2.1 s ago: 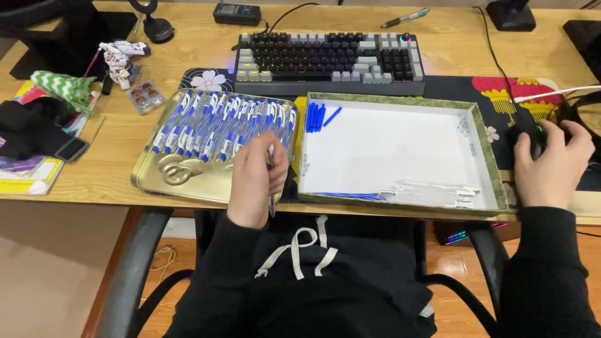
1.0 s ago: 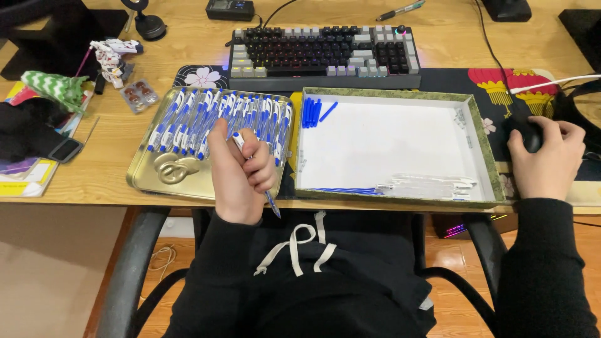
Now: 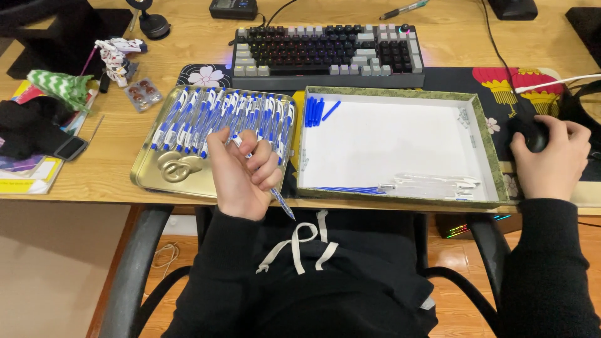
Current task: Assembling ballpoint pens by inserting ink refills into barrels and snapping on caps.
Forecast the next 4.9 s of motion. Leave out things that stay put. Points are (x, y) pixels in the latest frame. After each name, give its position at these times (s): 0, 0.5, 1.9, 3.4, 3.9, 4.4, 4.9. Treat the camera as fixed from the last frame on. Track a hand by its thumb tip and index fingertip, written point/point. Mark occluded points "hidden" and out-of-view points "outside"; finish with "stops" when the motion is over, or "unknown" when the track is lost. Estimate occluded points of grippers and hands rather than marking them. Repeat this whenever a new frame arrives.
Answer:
blue and white ballpoint pen: (264, 177) (265, 178) (155, 118) (168, 119) stops
left hand: (232, 128)/(242, 156) (234, 129)/(244, 156) (143, 121)/(141, 121) (259, 125)/(258, 113) (390, 193)/(373, 180) (381, 196)/(368, 187) (378, 201)/(368, 187)
right hand: (522, 137)/(539, 121) (521, 136)/(539, 120) (520, 134)/(539, 119) (521, 134)/(538, 118) (520, 135)/(537, 120) (544, 121)/(555, 115) (411, 167)/(410, 164)

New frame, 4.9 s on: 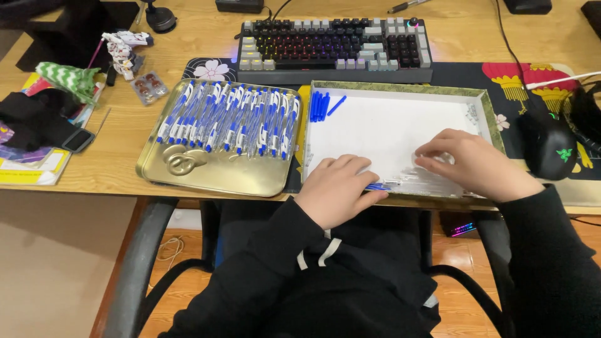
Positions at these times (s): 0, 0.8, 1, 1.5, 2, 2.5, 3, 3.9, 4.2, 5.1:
clear pen barrel: hidden (436, 164) (409, 140) (338, 127) (348, 127) (351, 125) (355, 127) (357, 127) (357, 127) (362, 131)
left hand: (384, 196)/(373, 183) (391, 191)/(382, 164) (392, 168)/(384, 129) (346, 147)/(353, 154) (356, 150)/(358, 163) (356, 151)/(358, 159) (358, 150)/(360, 161) (358, 155)/(361, 161) stops
right hand: (417, 163)/(417, 160) (425, 158)/(425, 159) (415, 119)/(415, 118) (340, 129)/(338, 122) (329, 153)/(319, 115) (358, 129)/(368, 99) (423, 126)/(437, 123) (436, 121)/(451, 126) (440, 114)/(446, 108) (457, 127)/(451, 130)

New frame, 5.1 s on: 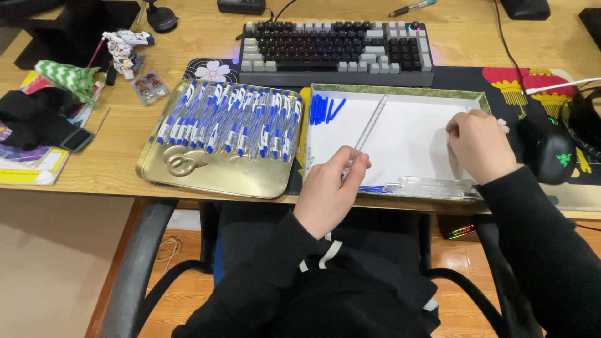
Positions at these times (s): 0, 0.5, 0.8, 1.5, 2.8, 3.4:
clear pen barrel: (365, 134) (368, 136) (369, 137) (339, 151) (340, 156) (339, 158)
small metal pen spring: hidden hidden hidden (414, 110) (361, 147) hidden
left hand: (364, 160)/(365, 166) (366, 161)/(366, 169) (366, 161)/(368, 167) (360, 154)/(364, 141) (359, 159)/(352, 148) (359, 162)/(352, 153)
right hand: (458, 130)/(451, 134) (458, 124)/(457, 129) (452, 131)/(454, 130) (420, 113)/(414, 109) (368, 154)/(359, 146) (361, 144)/(357, 143)

